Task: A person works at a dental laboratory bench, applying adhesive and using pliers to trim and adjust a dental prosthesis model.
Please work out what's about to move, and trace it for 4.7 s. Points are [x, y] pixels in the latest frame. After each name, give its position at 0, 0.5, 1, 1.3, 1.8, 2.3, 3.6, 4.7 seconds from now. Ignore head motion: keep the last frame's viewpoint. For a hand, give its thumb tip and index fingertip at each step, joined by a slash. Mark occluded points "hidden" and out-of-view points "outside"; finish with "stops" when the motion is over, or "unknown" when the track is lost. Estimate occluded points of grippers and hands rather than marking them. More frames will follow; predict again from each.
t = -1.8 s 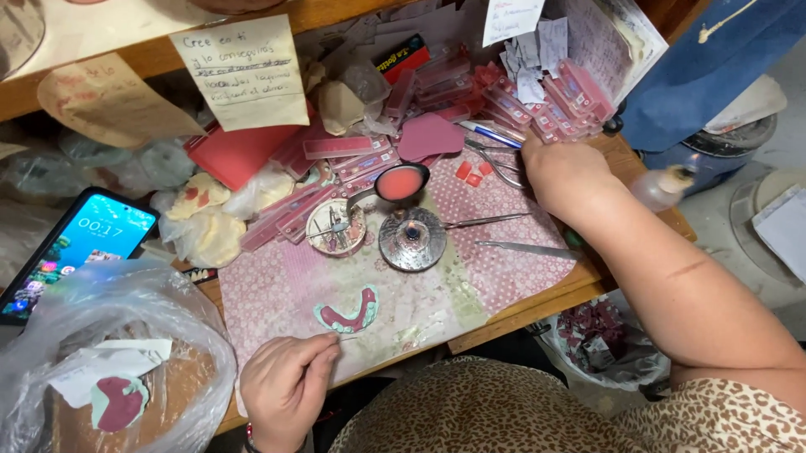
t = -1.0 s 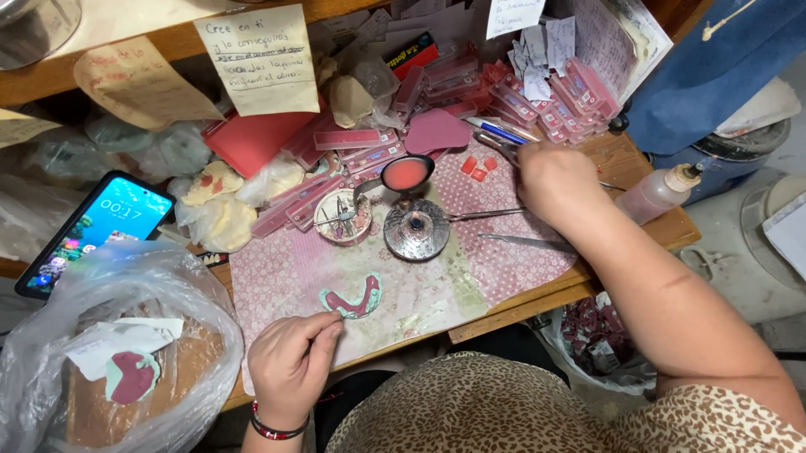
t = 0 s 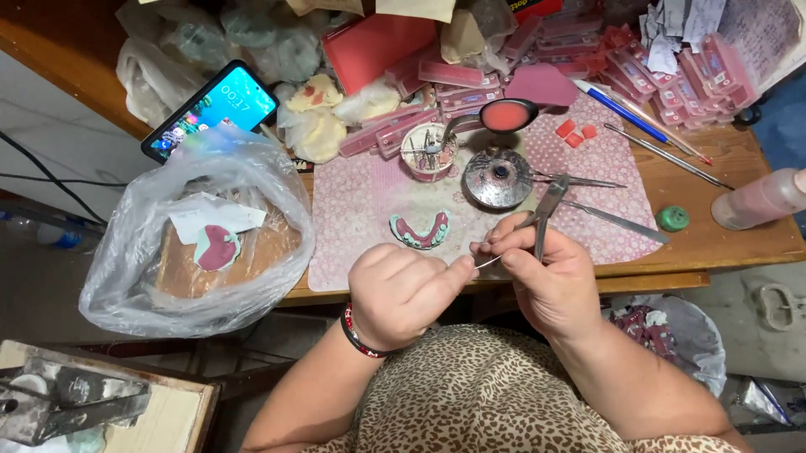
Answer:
steel pliers: [544, 211] [507, 248] [508, 274] [515, 276] [514, 279] [515, 285] [515, 286] [514, 296]
thin metal wire: [486, 262] [462, 265] [501, 259] [511, 268] [510, 276] [520, 273] [524, 268] [519, 277]
left hand: [467, 265]/[473, 262] [460, 261]/[446, 265] [487, 282]/[472, 286] [498, 287]/[483, 291] [495, 289]/[483, 288] [500, 294]/[489, 292] [509, 299]/[504, 291] [508, 304]/[505, 302]
right hand: [506, 256]/[497, 247] [491, 281]/[477, 274] [495, 292]/[475, 290] [496, 278]/[473, 269] [500, 286]/[484, 287] [502, 283]/[490, 288] [505, 280]/[494, 273] [506, 283]/[496, 290]

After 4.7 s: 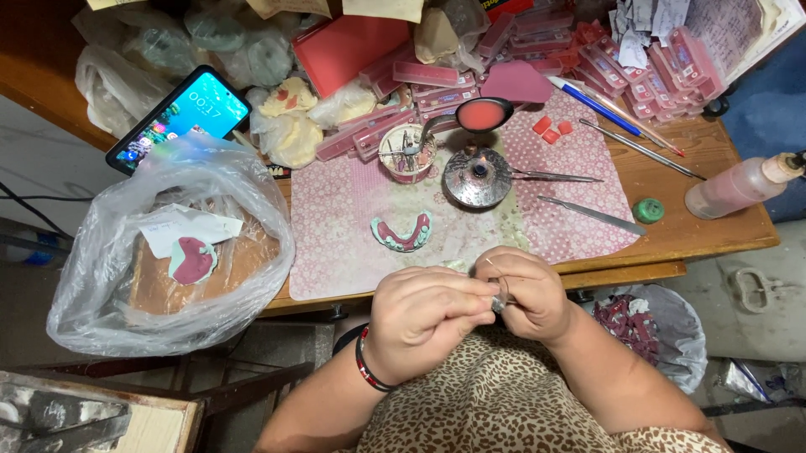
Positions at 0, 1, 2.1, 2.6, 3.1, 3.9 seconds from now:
steel pliers: [500, 305] [526, 235] [557, 252] stops
thin metal wire: [504, 284] [389, 238] [428, 266] [441, 251] [448, 257] [432, 246]
left hand: [493, 314]/[490, 313] [385, 231]/[395, 229] [414, 258]/[425, 256] [449, 261]/[449, 255] [451, 267]/[449, 273] [436, 257]/[436, 263]
right hand: [492, 290]/[482, 296] [525, 261]/[530, 254] [448, 269]/[443, 261] [451, 267]/[450, 264] [453, 277]/[455, 252] [441, 269]/[438, 236]

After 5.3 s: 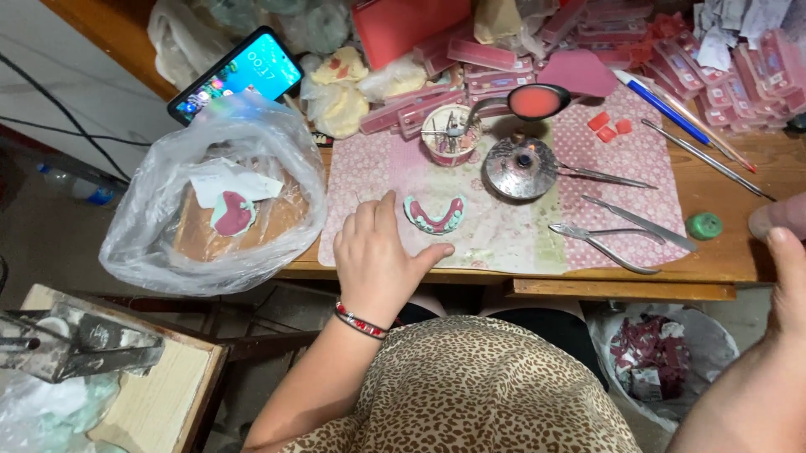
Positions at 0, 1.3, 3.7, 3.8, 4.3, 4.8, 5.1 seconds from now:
translucent plastic bottle with nozzle: [777, 221] [507, 252] hidden hidden [745, 220] stops
left hand: [452, 250]/[391, 195] [454, 225]/[421, 185] [404, 248]/[371, 211] [403, 259]/[375, 222] [391, 270]/[403, 270] [429, 251]/[447, 250] [421, 234]/[434, 231]
right hand: [773, 233]/[763, 221] [494, 283]/[521, 228] [744, 299]/[731, 301] [730, 262]/[709, 267] [504, 254]/[493, 247] [460, 240]/[463, 241] [469, 222]/[470, 218]

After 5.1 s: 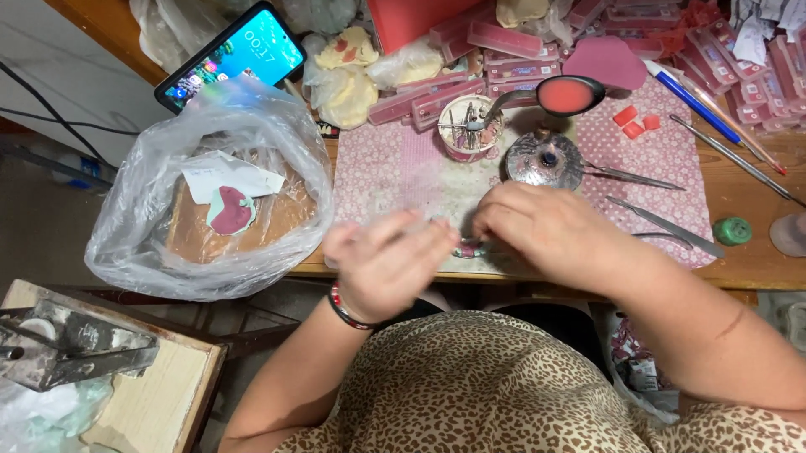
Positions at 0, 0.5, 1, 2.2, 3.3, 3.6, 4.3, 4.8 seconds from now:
left hand: [437, 245]/[451, 241] [475, 268]/[455, 225] [474, 257]/[460, 229] [472, 252]/[459, 241] [473, 257]/[457, 250] [475, 258]/[457, 252] [475, 260]/[460, 246] [473, 259]/[460, 244]
right hand: [488, 231]/[488, 226] [483, 227]/[496, 232] [481, 229]/[494, 234] [523, 241]/[488, 223] [493, 236]/[495, 239] stops

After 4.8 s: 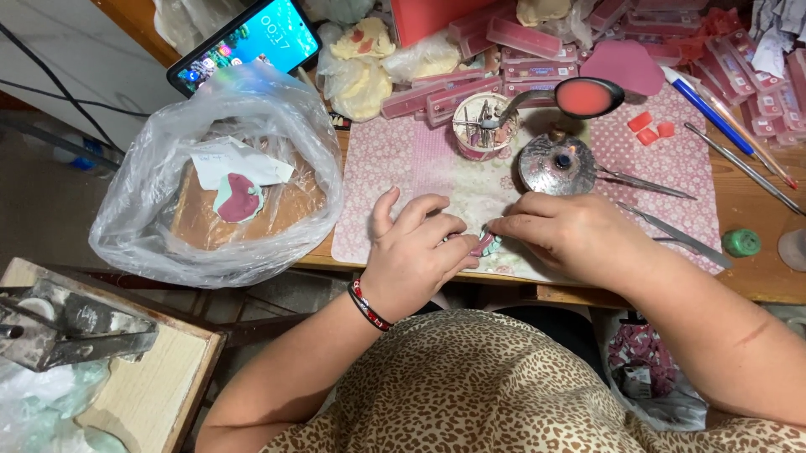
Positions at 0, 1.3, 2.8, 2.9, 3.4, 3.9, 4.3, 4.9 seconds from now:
left hand: [484, 259]/[470, 244] [479, 261]/[463, 249] [472, 264]/[453, 198] [472, 264]/[455, 209] [478, 262]/[464, 209] [477, 262]/[458, 207] [474, 265]/[453, 208] [476, 257]/[466, 208]
right hand: [511, 239]/[503, 237] [506, 244]/[499, 244] [505, 254]/[502, 213] [501, 255]/[497, 215] [504, 246]/[506, 210] [513, 246]/[519, 209] [516, 250]/[524, 213] [497, 243]/[494, 237]

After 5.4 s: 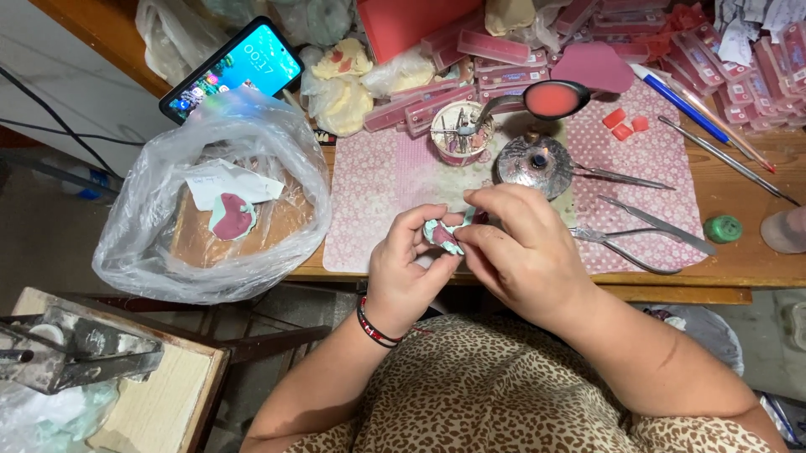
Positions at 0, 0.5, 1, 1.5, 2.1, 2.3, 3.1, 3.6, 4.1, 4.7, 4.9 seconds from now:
horseshoe-shaped green and pink dental model: [451, 237] [449, 232] [441, 222] [454, 210] [473, 206] [473, 205] [477, 204] [473, 207] [455, 231] [442, 237] [443, 235]
translucent plastic bottle with nozzle: [785, 230] [785, 230] [785, 230] outside [539, 259] [527, 252] [523, 257] [545, 238] [698, 223] outside outside
left hand: [452, 254]/[440, 210] [451, 252]/[436, 208] [459, 244]/[427, 204] [468, 239]/[441, 166] [467, 225]/[441, 165] [459, 224]/[437, 167] [459, 226]/[438, 165] [463, 226]/[432, 162] [461, 252]/[444, 199] [438, 260]/[439, 197] [431, 259]/[438, 188]
right hand: [464, 237]/[463, 233] [468, 235]/[465, 231] [519, 242]/[524, 237] [795, 228]/outside [506, 291]/[544, 231] [496, 281]/[528, 226] [494, 276]/[525, 230] [516, 254]/[552, 217] [651, 233]/[707, 207] outside [538, 282]/[556, 275]

